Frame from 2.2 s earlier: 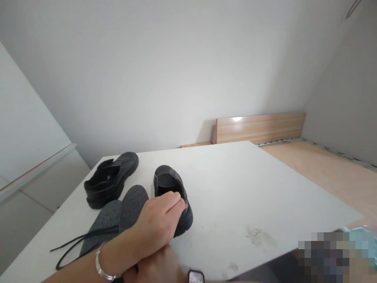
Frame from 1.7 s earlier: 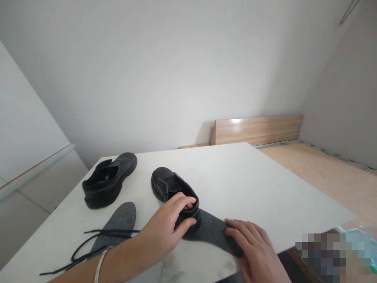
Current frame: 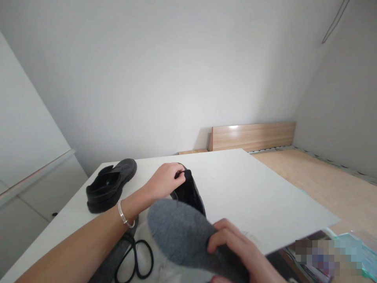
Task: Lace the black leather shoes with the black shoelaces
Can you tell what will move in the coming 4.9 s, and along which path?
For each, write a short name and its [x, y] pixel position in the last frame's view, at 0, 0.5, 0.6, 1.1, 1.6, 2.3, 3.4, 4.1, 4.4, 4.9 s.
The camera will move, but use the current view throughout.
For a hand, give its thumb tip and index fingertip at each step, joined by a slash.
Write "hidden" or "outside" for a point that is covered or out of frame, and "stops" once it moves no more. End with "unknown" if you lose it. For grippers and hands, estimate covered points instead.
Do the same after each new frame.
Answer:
black leather shoe: [187, 193] [190, 215] [190, 215] [183, 213] [185, 213] [185, 216] [187, 210] [177, 214] stops
gray felt insole: [191, 238] [228, 209] [223, 214] [184, 203] [184, 202] hidden hidden hidden hidden hidden
black shoelace: [137, 253] [137, 253] [137, 253] [137, 253] [137, 253] [137, 253] [137, 253] [137, 253] [123, 250] [127, 219]
left hand: [182, 175]/[181, 181] [182, 184]/[179, 191] [181, 185]/[178, 192] [180, 185]/[176, 193] [181, 185]/[177, 193] [181, 186]/[176, 194] [180, 181]/[183, 185] [162, 193]/[168, 199] [115, 214]/[119, 218] [112, 222]/[118, 231]
right hand: [209, 272]/[207, 256] [248, 220]/[246, 231] [242, 222]/[241, 234] [195, 208]/[193, 215] [194, 209]/[195, 214] [191, 209]/[194, 215] [205, 227]/[204, 231] [175, 212]/[170, 224] [135, 247]/[132, 248] [136, 222]/[130, 225]

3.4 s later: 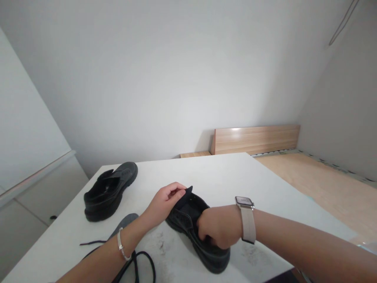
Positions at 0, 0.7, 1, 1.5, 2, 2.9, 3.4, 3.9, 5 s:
black leather shoe: [193, 226] [185, 232] stops
black shoelace: [143, 259] [143, 259] [123, 269] [128, 233] [133, 230] [169, 242] [190, 186] [177, 180] [185, 191]
left hand: [185, 191]/[187, 195] [166, 209]/[172, 214] [113, 230]/[118, 234] [110, 239]/[117, 247] unknown
right hand: [212, 244]/[210, 249] [181, 232]/[175, 245] [135, 268]/[131, 269] [136, 239]/[129, 243] [151, 251]/[154, 219] [248, 188]/[251, 189] [333, 178]/[345, 172] [256, 146]/[259, 140] [202, 199]/[202, 201]

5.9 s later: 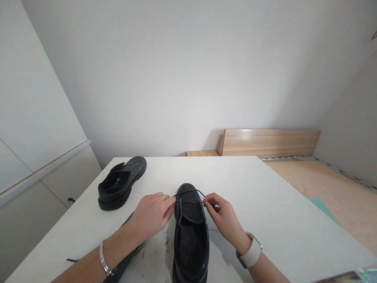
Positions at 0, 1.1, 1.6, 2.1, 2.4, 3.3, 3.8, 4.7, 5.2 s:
left hand: [171, 205]/[172, 209] [173, 203]/[174, 210] [177, 202]/[178, 207] [177, 203]/[181, 206] [172, 208]/[176, 209] [170, 208]/[173, 212] [173, 210]/[177, 212] [174, 205]/[179, 207] [176, 201]/[179, 203]

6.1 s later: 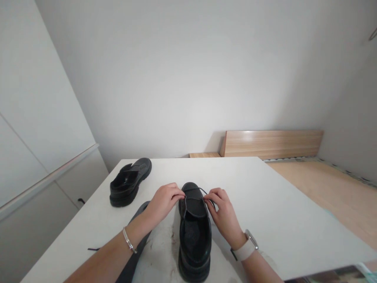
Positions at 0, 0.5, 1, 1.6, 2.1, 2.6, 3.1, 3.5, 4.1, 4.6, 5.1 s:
left hand: [183, 195]/[186, 199] [180, 197]/[183, 200] [179, 199]/[183, 202] [180, 199]/[184, 203] [178, 202]/[183, 203] [181, 200]/[184, 204] [179, 203]/[183, 207] [180, 199]/[184, 202] [182, 196]/[187, 199] [181, 201]/[188, 203] [187, 194]/[191, 199]
right hand: [207, 199]/[203, 201] [208, 203]/[201, 201] [209, 204]/[202, 202] [209, 202]/[203, 199] [191, 221]/[189, 211] [192, 216]/[192, 219] [194, 218]/[188, 220] [194, 217]/[187, 219] [193, 217]/[187, 218] [209, 209]/[198, 200] [203, 196]/[198, 200]

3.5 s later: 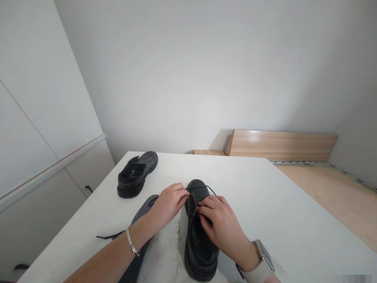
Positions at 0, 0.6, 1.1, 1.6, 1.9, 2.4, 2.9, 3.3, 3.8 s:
black leather shoe: [200, 229] [201, 230] [203, 231] [203, 231] [203, 231] [200, 229] [200, 230] [219, 235] [209, 234]
black shoelace: [200, 186] [204, 186] [205, 187] [204, 188] [197, 193] [205, 192] [197, 201] [215, 179] [231, 145]
left hand: [187, 196]/[191, 199] [190, 193]/[194, 196] [189, 198]/[195, 200] [196, 192]/[200, 197] [213, 184]/[209, 174] [192, 188]/[189, 186] [193, 183]/[191, 179] [203, 167]/[202, 166] [201, 174]/[212, 190]
right hand: [202, 215]/[195, 217] [201, 215]/[194, 215] [218, 208]/[207, 198] [212, 195]/[206, 198] [211, 186]/[209, 179] [219, 188]/[214, 189] [212, 199]/[203, 203] [228, 173]/[220, 176] [257, 74]/[255, 79]

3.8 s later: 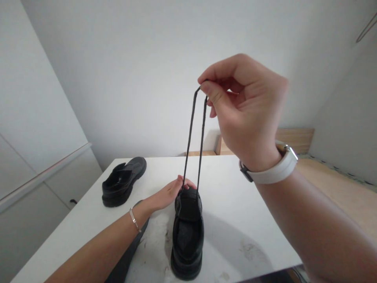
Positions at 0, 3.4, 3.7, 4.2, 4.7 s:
black leather shoe: [188, 231] [177, 231] stops
black shoelace: [194, 145] hidden hidden hidden [248, 147]

